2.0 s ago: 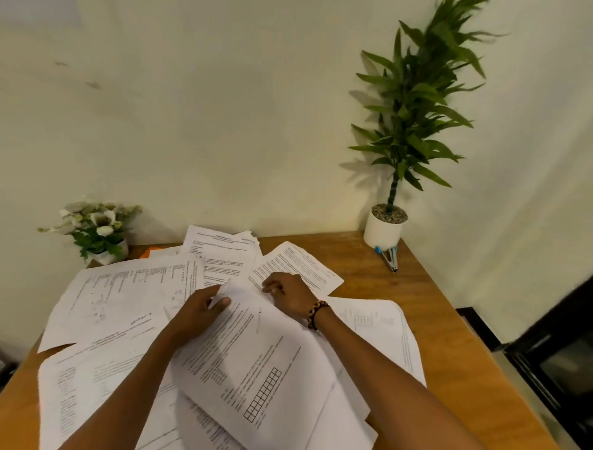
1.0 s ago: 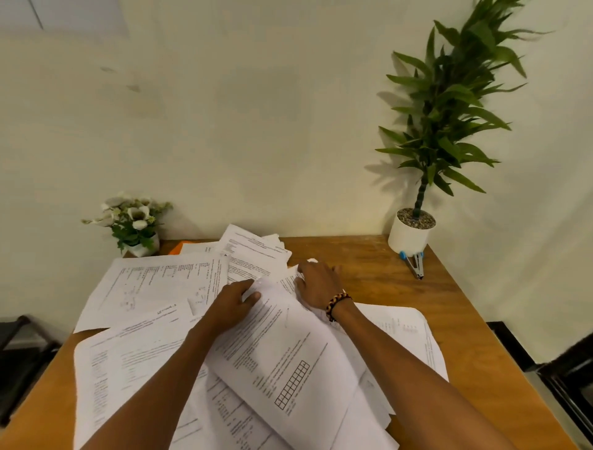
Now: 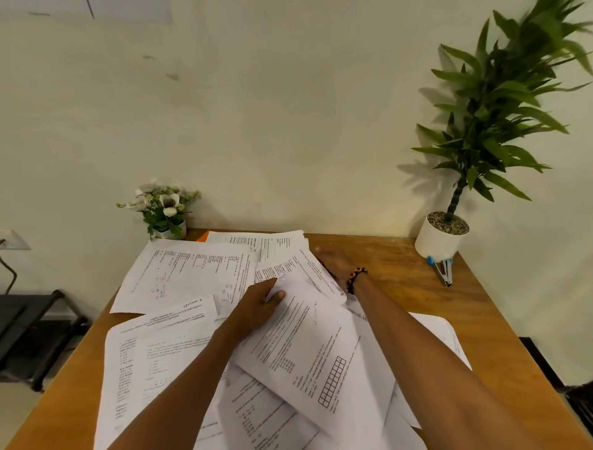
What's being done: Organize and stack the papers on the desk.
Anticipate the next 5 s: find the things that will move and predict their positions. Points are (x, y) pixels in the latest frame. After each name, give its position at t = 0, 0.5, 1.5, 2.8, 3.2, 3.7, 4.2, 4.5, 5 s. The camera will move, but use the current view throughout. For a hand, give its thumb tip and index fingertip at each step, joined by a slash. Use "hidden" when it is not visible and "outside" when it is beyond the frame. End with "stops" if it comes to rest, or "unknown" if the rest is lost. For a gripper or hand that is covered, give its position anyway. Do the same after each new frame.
stack of papers with grid on top page: (313, 357) (312, 357) (330, 351) (225, 392) (212, 420) (216, 420) (209, 437) (215, 435) (245, 374)
printed sheet with short text blocks: (258, 244) (256, 233) (309, 227) (313, 245) stops
printed sheet with dense paragraphs: (296, 269) (296, 269) (296, 269) (323, 282) (307, 281) (312, 280) stops
printed sheet with answer lists: (158, 366) (158, 366) (158, 366) (158, 366) (158, 366) (158, 366) (131, 354) (163, 341) hidden
printed sheet with columns of text: (188, 274) (188, 274) (188, 274) (188, 274) (188, 274) (190, 274) (159, 293) stops
left hand: (283, 290)/(281, 300) (283, 291)/(281, 302) (311, 274)/(306, 270) (223, 300)/(224, 302) (223, 332)/(226, 335) (225, 333)/(225, 338) (225, 346)/(230, 341) (224, 343)/(224, 343) (221, 289)/(220, 277)
right hand: (313, 251)/(315, 268) (317, 259)/(304, 253) (347, 202)/(338, 203) (259, 317)/(269, 284) (249, 300)/(263, 290) (257, 280)/(270, 273) (224, 313)/(229, 314) (249, 277)/(244, 287) (250, 275)/(262, 280)

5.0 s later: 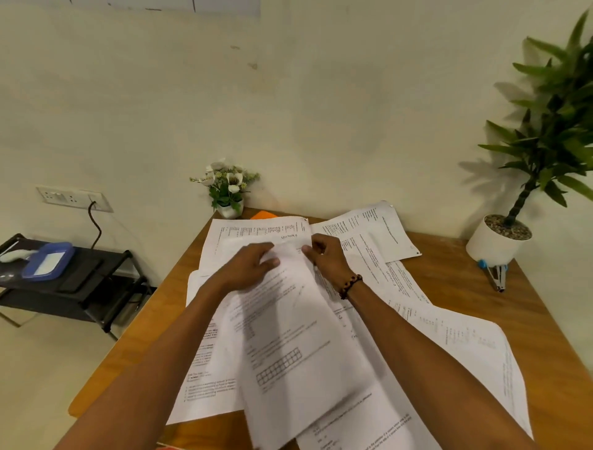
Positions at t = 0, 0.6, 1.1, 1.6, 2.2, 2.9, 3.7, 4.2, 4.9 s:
stack of papers with grid on top page: (292, 339) (298, 298) (317, 242) (332, 245) (318, 330) (341, 364) (351, 351) (376, 289) (362, 237)
printed sheet with handwritten notes: hidden hidden hidden hidden (400, 301) (394, 308) (456, 252) hidden hidden
left hand: (278, 260)/(277, 250) (280, 232)/(274, 229) (282, 186)/(277, 190) (359, 176)/(356, 175) (350, 250)/(346, 251) (355, 291)/(351, 285) (360, 267)/(357, 270) (359, 221)/(352, 214) (324, 199)/(321, 194)
right hand: (302, 253)/(314, 258) (288, 249)/(296, 240) (322, 199)/(328, 194) (366, 260)/(360, 264) (376, 315)/(408, 286) (396, 308)/(413, 294) (456, 184)/(449, 181) (375, 210)/(384, 225) (393, 229)/(401, 212)

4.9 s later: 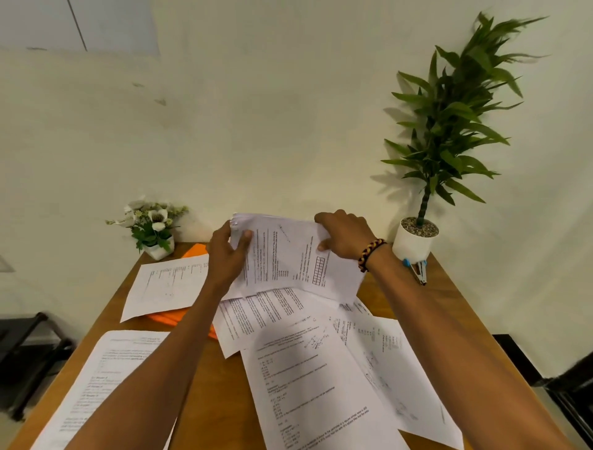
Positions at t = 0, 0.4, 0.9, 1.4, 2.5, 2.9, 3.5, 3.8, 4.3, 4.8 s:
stack of papers with grid on top page: (292, 258) (295, 262) (295, 256) (296, 264) (300, 266) (298, 258) (297, 267) (302, 262) (305, 268) (307, 260)
left hand: (248, 227)/(246, 222) (254, 255)/(254, 250) (259, 250)/(257, 243) (266, 258)/(262, 248) (260, 282)/(261, 272) (245, 244)/(254, 245) (251, 274)/(256, 274) (256, 286)/(260, 278) (250, 291)/(254, 288) (240, 277)/(240, 280)
right hand: (319, 246)/(323, 229) (335, 253)/(350, 243) (330, 255)/(334, 249) (327, 255)/(338, 245) (342, 261)/(345, 255) (339, 259)/(342, 254) (338, 270)/(338, 267) (347, 264)/(348, 266) (348, 279)/(351, 278) (338, 281)/(343, 271)

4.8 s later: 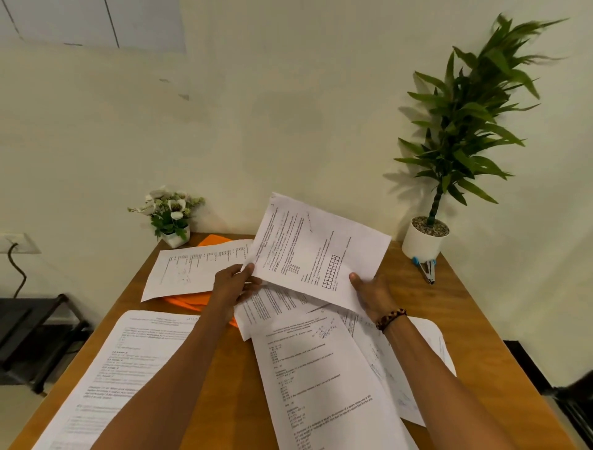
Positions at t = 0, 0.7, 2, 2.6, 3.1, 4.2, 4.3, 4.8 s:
stack of papers with grid on top page: (317, 252) (310, 256) (312, 231) (305, 254) (339, 254) (398, 278) (397, 277) (379, 306)
left hand: (253, 266)/(252, 269) (287, 235)/(290, 233) (282, 218)/(291, 218) (267, 214)/(276, 210) (311, 230)/(315, 225) (378, 273)/(377, 268) (379, 274)/(377, 267) (339, 222)/(352, 224)
right hand: (347, 274)/(352, 265) (336, 256)/(339, 236) (331, 241)/(331, 231) (329, 261)/(330, 248) (362, 270)/(365, 256) (410, 298)/(414, 282) (412, 295)/(417, 280) (408, 319)/(398, 303)

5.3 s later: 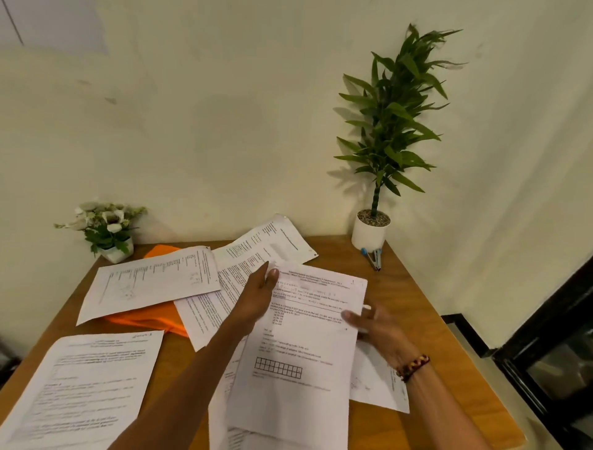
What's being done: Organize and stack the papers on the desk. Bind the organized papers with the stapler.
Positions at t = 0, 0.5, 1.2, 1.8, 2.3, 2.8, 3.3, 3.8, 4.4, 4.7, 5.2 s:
stack of papers with grid on top page: (298, 353) (305, 362) (315, 355) (319, 357) (316, 356) (314, 359) (314, 356) (319, 359) (315, 360) stops
small blue stapler: (372, 258) (372, 258) (372, 258) (372, 258) (372, 258) (372, 258) (372, 258) (372, 255) (354, 271) (347, 270) (347, 270)
left hand: (280, 267)/(283, 261) (302, 276)/(301, 264) (318, 274)/(317, 278) (330, 274)/(322, 277) (321, 276)/(319, 280) (323, 279)/(317, 283) (326, 280)/(321, 290) (326, 283)/(321, 293) stops
right hand: (342, 318)/(342, 299) (310, 276)/(311, 277) (325, 280)/(325, 277) (328, 286)/(328, 283) (327, 286)/(329, 283) (327, 287)/(329, 285) (328, 283)/(330, 283) (359, 260)/(380, 257) (352, 275)/(365, 268) (340, 276)/(356, 258) (338, 279)/(343, 263)

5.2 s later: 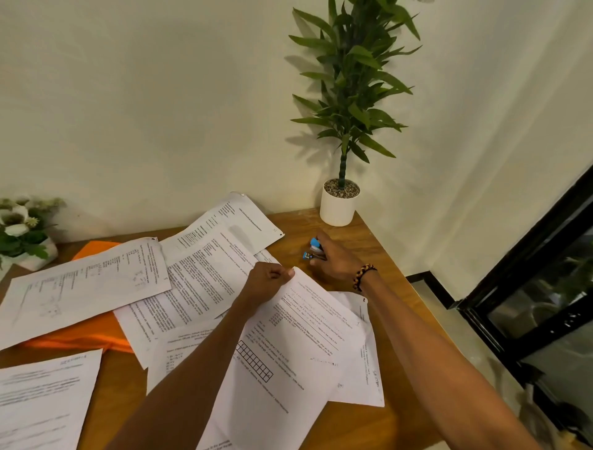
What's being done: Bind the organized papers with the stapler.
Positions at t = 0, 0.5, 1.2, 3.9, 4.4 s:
stack of papers with grid on top page: (287, 357) (289, 359) (289, 365) (285, 369) (286, 369)
small blue stapler: (316, 251) (317, 259) (318, 270) (317, 278) (315, 277)
left hand: (294, 271)/(289, 283) (296, 272)/(297, 278) (302, 278)/(294, 290) (304, 288)/(300, 289) (304, 287)/(300, 290)

